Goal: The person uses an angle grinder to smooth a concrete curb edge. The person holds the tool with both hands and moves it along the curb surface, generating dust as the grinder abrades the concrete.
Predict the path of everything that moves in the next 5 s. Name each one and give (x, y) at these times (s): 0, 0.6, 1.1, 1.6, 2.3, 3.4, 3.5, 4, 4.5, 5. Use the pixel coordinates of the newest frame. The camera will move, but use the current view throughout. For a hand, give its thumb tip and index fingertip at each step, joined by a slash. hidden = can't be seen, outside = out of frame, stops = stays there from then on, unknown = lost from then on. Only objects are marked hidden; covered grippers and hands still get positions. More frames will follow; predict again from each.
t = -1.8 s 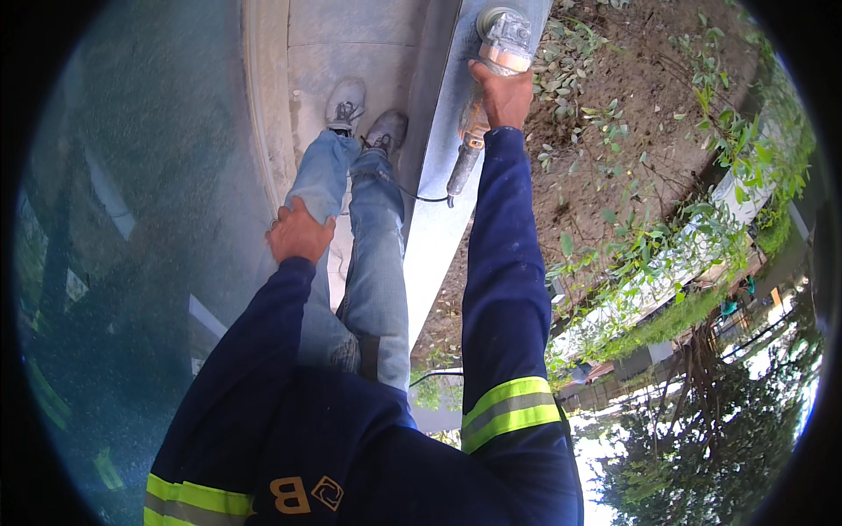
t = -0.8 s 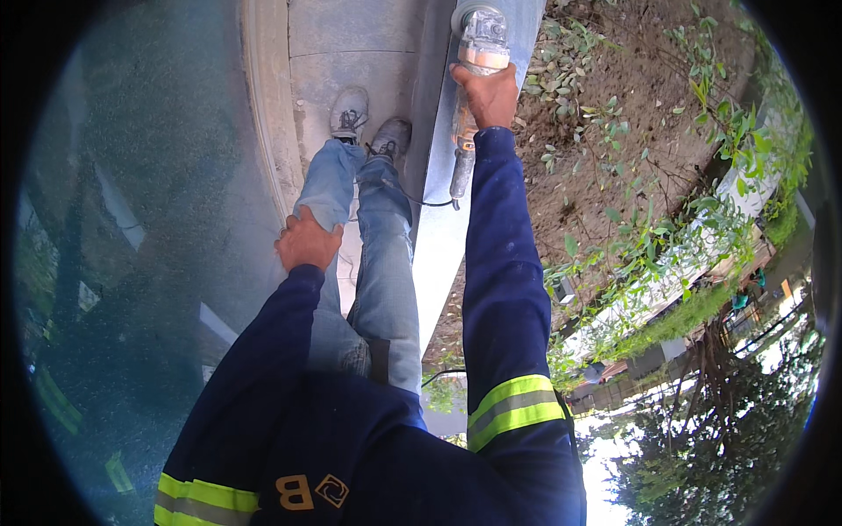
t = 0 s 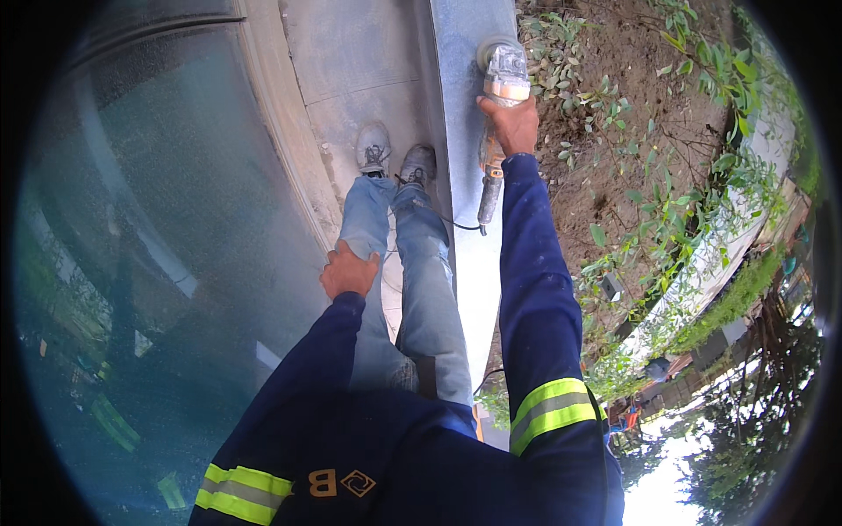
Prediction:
dusty corded angle grinder: (505, 95) (469, 133) (466, 134) (475, 149) (450, 155) (484, 138) (481, 136) (478, 128) (485, 132) (486, 130)
left hand: (376, 257)/(342, 249) (380, 293)/(332, 257) (364, 247)/(324, 225) (372, 248)/(325, 219) stops
right hand: (480, 99)/(514, 99) (448, 142)/(482, 134) (443, 142)/(482, 136) (451, 154)/(488, 150) (430, 166)/(465, 155) (459, 142)/(497, 138) (457, 141)/(494, 137) (454, 132)/(492, 128) stops

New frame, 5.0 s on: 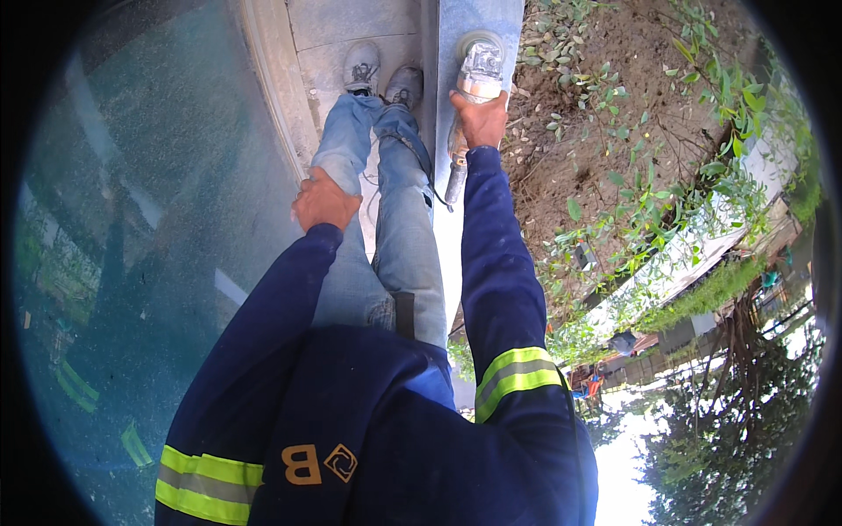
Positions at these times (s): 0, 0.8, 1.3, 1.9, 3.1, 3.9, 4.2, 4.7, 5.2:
dusty corded angle grinder: (478, 92) (473, 80) (469, 70) (472, 59) (491, 69) (468, 57) (478, 73) (468, 60) (469, 74)
left hand: (355, 198)/(310, 172) (354, 199)/(310, 173) (354, 199)/(310, 175) (354, 198)/(313, 176) (362, 186)/(330, 158) (467, 137)/(458, 125) (472, 146)/(464, 140) (469, 138)/(464, 134) (467, 148)/(462, 143)
right hand: (450, 93)/(489, 93) (446, 83)/(487, 86) (442, 75)/(483, 75) (444, 65)/(486, 69) (468, 69)/(505, 76) (440, 57)/(483, 65) (447, 70)/(487, 75) (437, 60)/(478, 64) (440, 72)/(478, 74)

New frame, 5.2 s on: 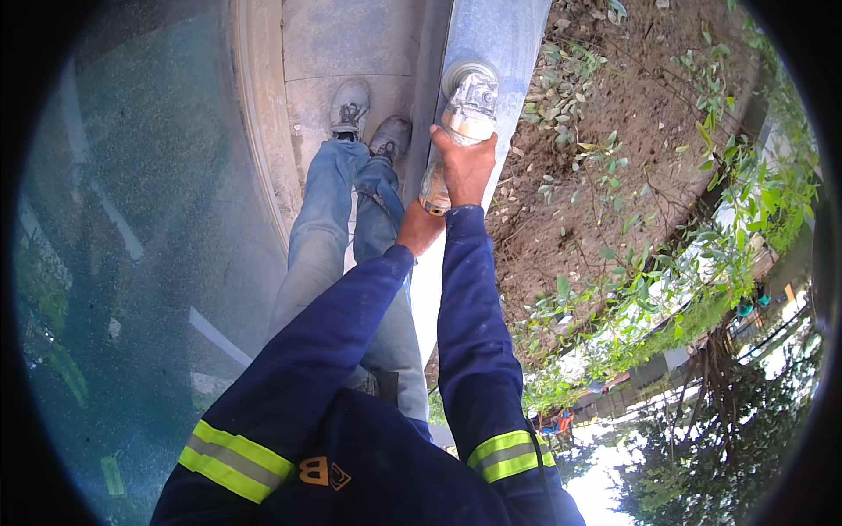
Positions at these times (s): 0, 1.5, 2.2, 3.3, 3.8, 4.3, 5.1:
dusty corded angle grinder: (466, 130) (472, 110) (462, 137) (461, 127) (480, 120) (487, 115) (463, 125)
right hand: (436, 128)/(476, 131) (438, 110)/(483, 117) (433, 136)/(475, 142) (432, 126)/(476, 134) (447, 117)/(490, 124) (453, 114)/(494, 122) (432, 124)/(477, 129)

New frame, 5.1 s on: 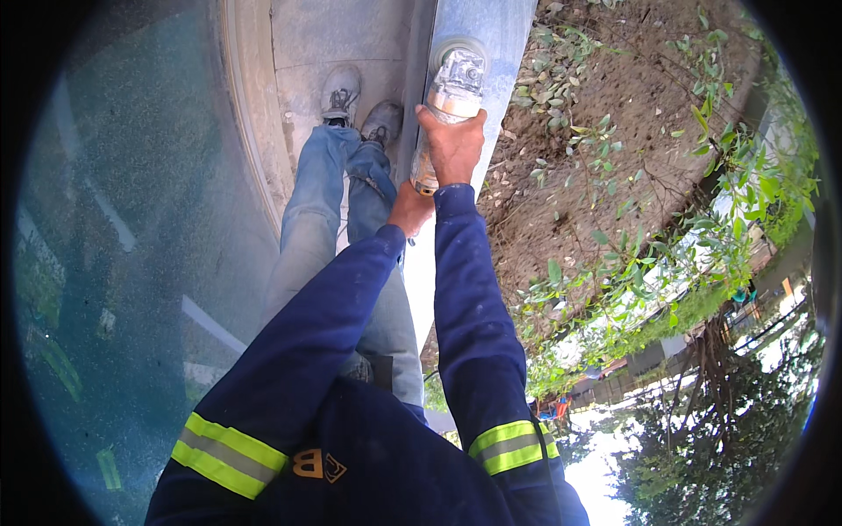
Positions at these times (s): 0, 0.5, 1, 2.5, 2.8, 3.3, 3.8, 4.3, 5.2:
dusty corded angle grinder: (453, 108) (458, 112) (485, 103) (447, 113) (486, 104) (444, 147) (469, 149) (444, 132) (441, 155)
left hand: (447, 190)/(442, 185) (444, 193)/(441, 188) (456, 190)/(449, 183) (440, 196)/(437, 191) (459, 193)/(451, 186) (423, 226)/(422, 220) (431, 225)/(428, 218) (432, 210)/(423, 208) (423, 228)/(419, 224)
right hand: (420, 108)/(467, 112) (424, 110)/(471, 115) (449, 98)/(488, 105) (417, 114)/(461, 119) (450, 102)/(490, 109) (419, 146)/(443, 136) (444, 143)/(468, 142) (422, 133)/(449, 133) (422, 155)/(445, 150)

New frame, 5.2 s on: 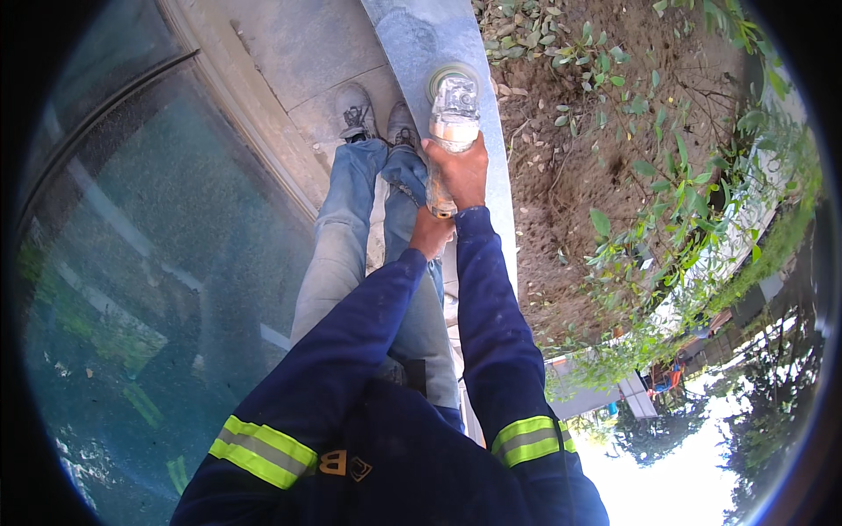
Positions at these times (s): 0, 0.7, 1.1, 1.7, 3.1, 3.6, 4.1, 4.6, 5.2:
dusty corded angle grinder: (453, 135) (472, 134) (458, 116) (458, 121) (473, 143) (451, 145) (458, 140) (469, 131) (482, 141)
left hand: (462, 213)/(458, 211) (469, 216)/(463, 212) (469, 201)/(461, 199) (470, 202)/(463, 198) (470, 223)/(464, 220) (461, 219)/(454, 218) (463, 215)/(455, 216) (464, 216)/(453, 202) (367, 269)/(320, 233)
right hand: (427, 141)/(454, 129) (442, 135)/(467, 126) (433, 123)/(460, 114) (433, 126)/(462, 117) (445, 146)/(471, 138) (423, 149)/(455, 142) (428, 142)/(459, 135) (440, 133)/(465, 122) (455, 144)/(476, 133)

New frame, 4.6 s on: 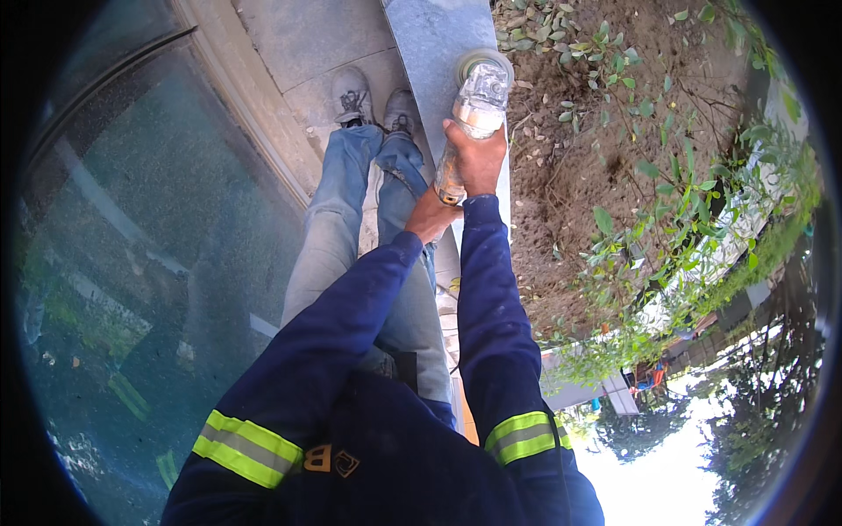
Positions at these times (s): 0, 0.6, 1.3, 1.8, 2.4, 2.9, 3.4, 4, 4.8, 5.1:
dusty corded angle grinder: (476, 122) (489, 133) (485, 103) (499, 103) (501, 94) (499, 91) (493, 90) (493, 96) (496, 125) (466, 108)
left hand: (464, 208)/(453, 193) (362, 256)/(315, 216) (351, 238)/(314, 215) stops
right hand: (448, 122)/(473, 113) (461, 135)/(483, 125) (459, 103)/(484, 94) (472, 103)/(492, 96) (472, 92)/(490, 85) (471, 91)/(490, 84) (466, 91)/(486, 81) (466, 96)/(488, 88) (469, 123)/(492, 116) (443, 113)/(474, 106)

